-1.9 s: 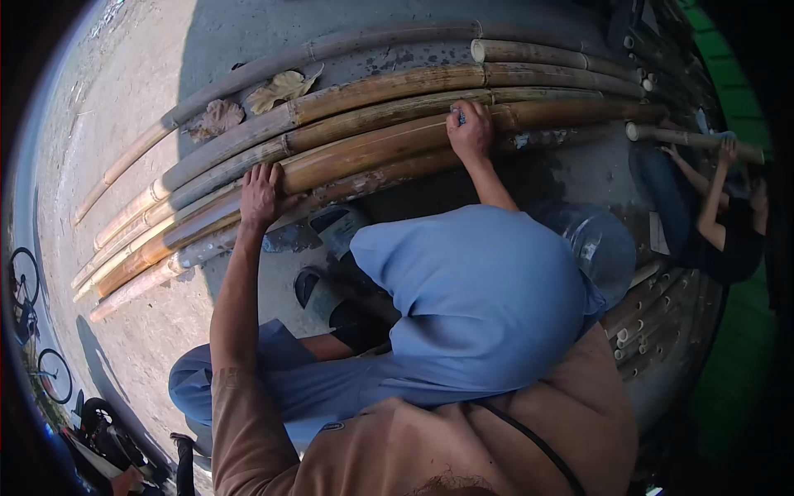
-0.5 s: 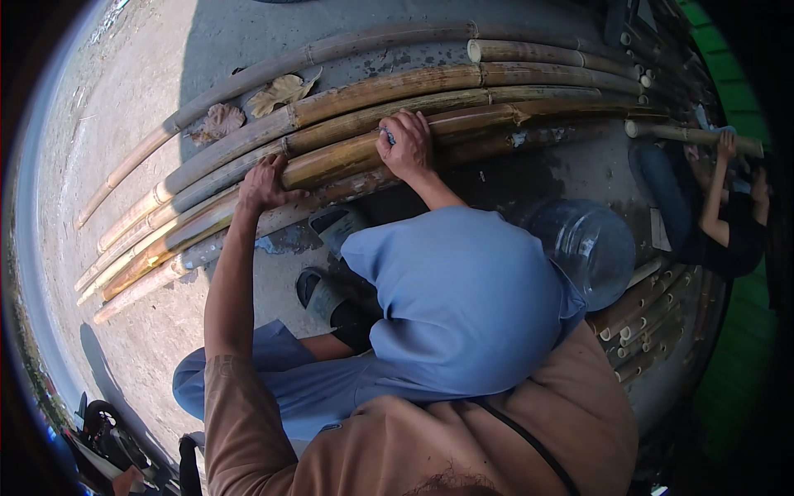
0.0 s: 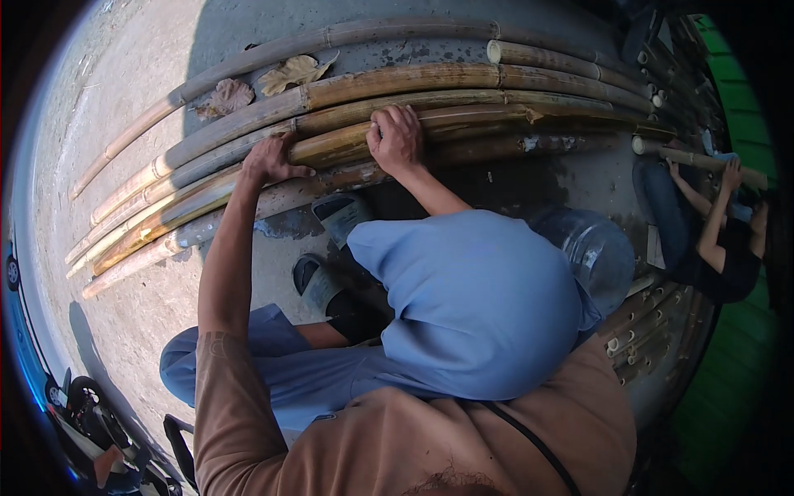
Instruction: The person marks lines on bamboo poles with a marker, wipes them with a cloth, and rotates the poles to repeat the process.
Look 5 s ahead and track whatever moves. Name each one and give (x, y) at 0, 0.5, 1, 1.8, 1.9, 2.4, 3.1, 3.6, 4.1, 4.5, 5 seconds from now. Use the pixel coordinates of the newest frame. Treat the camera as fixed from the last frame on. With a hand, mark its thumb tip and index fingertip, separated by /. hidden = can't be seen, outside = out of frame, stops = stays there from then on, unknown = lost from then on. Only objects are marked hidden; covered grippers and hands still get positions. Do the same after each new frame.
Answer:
small blue-grey scrubbing cloth: (377, 129) (519, 106) (402, 130) (417, 123) (507, 111) (342, 145) (349, 145) (499, 113) (416, 128) (405, 115) (518, 110)
left hand: (309, 174)/(293, 140) (308, 174)/(296, 139) (314, 174)/(295, 134) (313, 174)/(296, 137) (316, 172)/(294, 137) (320, 174)/(298, 138) (322, 165)/(302, 137) (322, 170)/(301, 136) stops
right hand: (379, 124)/(382, 119) (521, 101)/(522, 97) (401, 123)/(400, 117) (417, 116)/(418, 112) (506, 106)/(508, 103) (342, 141)/(342, 133) (346, 141)/(348, 134) (501, 105)/(502, 102) (412, 120)/(415, 117) (405, 111)/(409, 111) (513, 104)/(516, 103)

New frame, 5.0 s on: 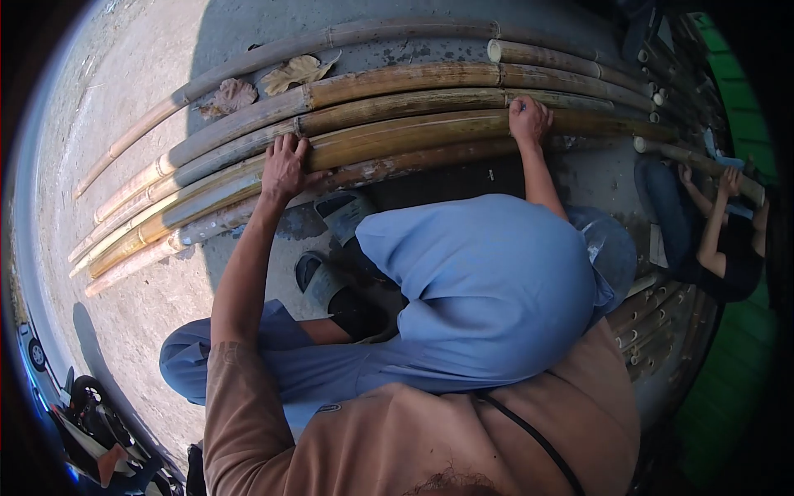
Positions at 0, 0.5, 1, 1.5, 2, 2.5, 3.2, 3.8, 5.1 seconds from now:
thick golden-brown bamboo pole: (357, 144) (353, 144) (352, 144) (359, 143) (360, 141) (363, 140) (362, 139) (364, 142) (331, 149)
small blue-grey scrubbing cloth: (519, 108) (381, 133) (418, 115) (513, 107) (342, 146) (452, 104) (497, 96) (490, 105) (354, 131)
right hand: (514, 102)/(517, 101) (379, 126)/(382, 124) (413, 110)/(416, 109) (511, 103)/(511, 100) (345, 137)/(348, 132) (450, 98)/(454, 99) (496, 92)/(499, 92) (486, 100)/(489, 100) (349, 130)/(350, 124)

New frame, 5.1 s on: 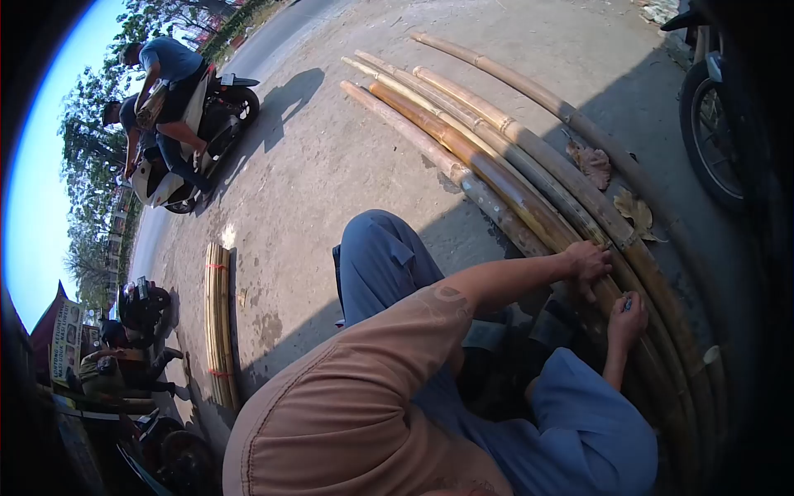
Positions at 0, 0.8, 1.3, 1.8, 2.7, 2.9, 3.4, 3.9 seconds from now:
small blue-grey scrubbing cloth: (627, 303) (642, 325) (653, 334) hidden hidden hidden hidden (626, 313)
right hand: (626, 299)/(630, 296) (643, 323)/(647, 321) (654, 332)/(657, 335) (685, 389)/(686, 393) (684, 395)/(685, 399) (651, 335)/(655, 336) (682, 396)/(686, 403) (632, 314)/(636, 311)

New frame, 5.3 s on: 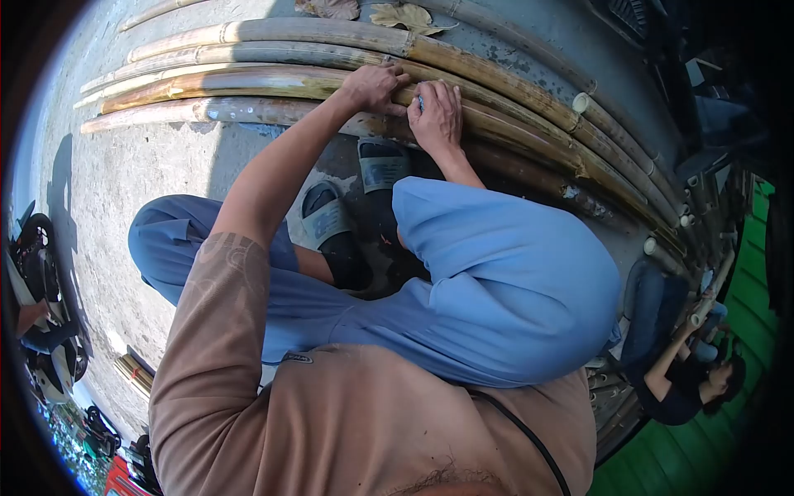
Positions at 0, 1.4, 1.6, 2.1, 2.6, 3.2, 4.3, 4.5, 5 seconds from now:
thick golden-brown bamboo pole: (434, 108) (429, 104) (423, 106) (408, 100) (421, 105) (413, 102) (431, 107) (422, 104) (421, 105)
small blue-grey scrubbing cloth: (419, 103) (465, 101) (387, 97) (505, 111) (556, 144) (451, 103) (560, 144) (432, 95) (575, 157)
left hand: (410, 116)/(403, 79) (410, 62)/(399, 63) (388, 38)/(392, 42) (365, 25)/(382, 27) (369, 37)/(383, 42) (378, 53)/(389, 54) (403, 105)/(391, 73) (400, 68)/(386, 65) (401, 71)/(385, 66)
right hand: (428, 97)/(433, 92) (464, 100)/(468, 98) (391, 93)/(397, 85) (503, 109)/(507, 109) (553, 138)/(553, 138) (453, 104)/(456, 99) (559, 139)/(561, 138) (437, 92)/(444, 89) (569, 152)/(572, 151)

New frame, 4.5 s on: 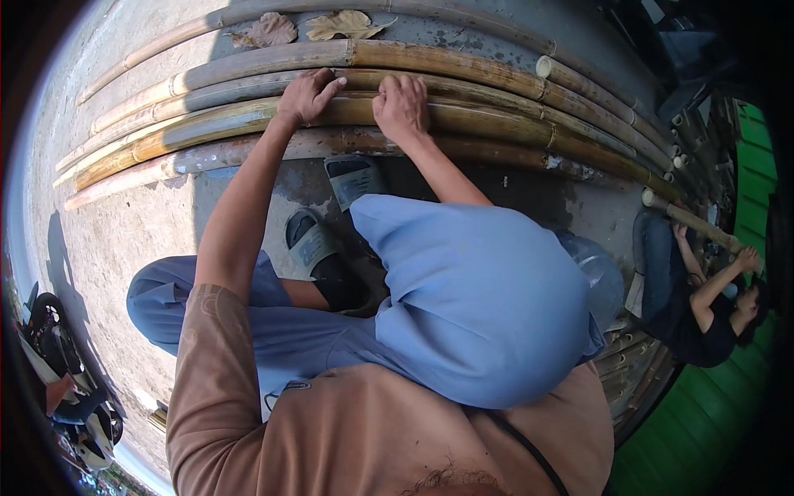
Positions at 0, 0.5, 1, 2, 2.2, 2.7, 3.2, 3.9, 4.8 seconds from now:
thick golden-brown bamboo pole: (375, 110) (382, 110) (369, 109) (377, 108) (376, 106) (373, 108) (376, 108) (370, 109) (358, 113)
small blue-grey scrubbing cloth: (382, 99) (548, 125) (379, 102) (543, 125) (481, 99) (510, 115) (327, 111) (401, 99) (326, 122)
left hand: (343, 81)/(330, 80) (345, 83)/(330, 82) (330, 74)/(327, 79) (325, 75)/(328, 76) (326, 74)/(330, 76) (319, 76)/(326, 78) (317, 76)/(325, 77) (340, 131)/(328, 99) (322, 72)/(322, 77)
right hand: (386, 95)/(392, 89) (541, 121)/(544, 119) (384, 98)/(387, 92) (531, 118)/(535, 116) (478, 97)/(484, 96) (504, 114)/(508, 111) (333, 106)/(338, 90) (405, 100)/(412, 91) (325, 115)/(332, 102)

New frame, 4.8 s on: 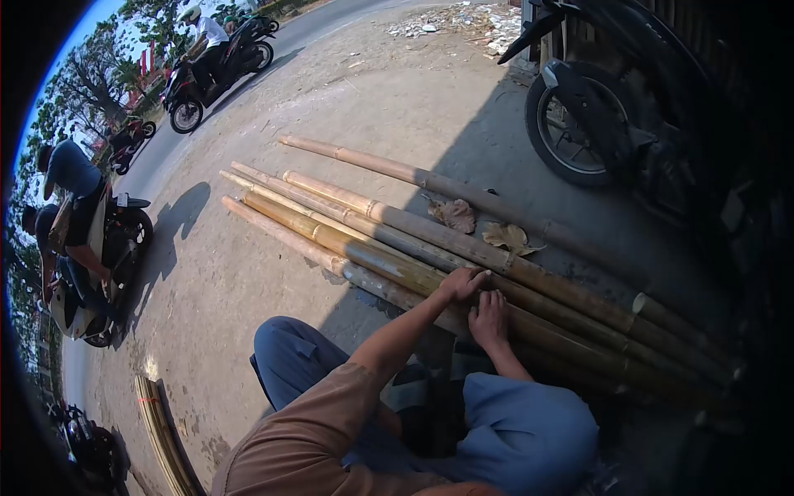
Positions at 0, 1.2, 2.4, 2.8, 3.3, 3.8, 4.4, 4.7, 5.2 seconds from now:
thick golden-brown bamboo pole: (491, 312) (544, 314) (460, 294) (488, 301) (485, 311) (492, 312) (502, 316) stops
small blue-grey scrubbing cloth: (476, 311) hidden hidden hidden (516, 315) (568, 334) (619, 353) (493, 293) (611, 351)
left hand: (489, 274)/(484, 276) (281, 372)/(284, 360) (312, 299)/(311, 293) (468, 294)/(469, 275) (466, 302)/(471, 288) (459, 317)/(472, 286) (460, 326)/(477, 286) (460, 315)/(471, 287) (467, 303)/(472, 286)
right hand: (478, 306)/(486, 299) (610, 334)/(619, 331) (476, 290)/(481, 280) (614, 338)/(619, 336) (516, 313)/(522, 302) (546, 314)/(553, 308) (617, 353)/(620, 352) (480, 304)/(488, 293) (609, 349)/(616, 346)

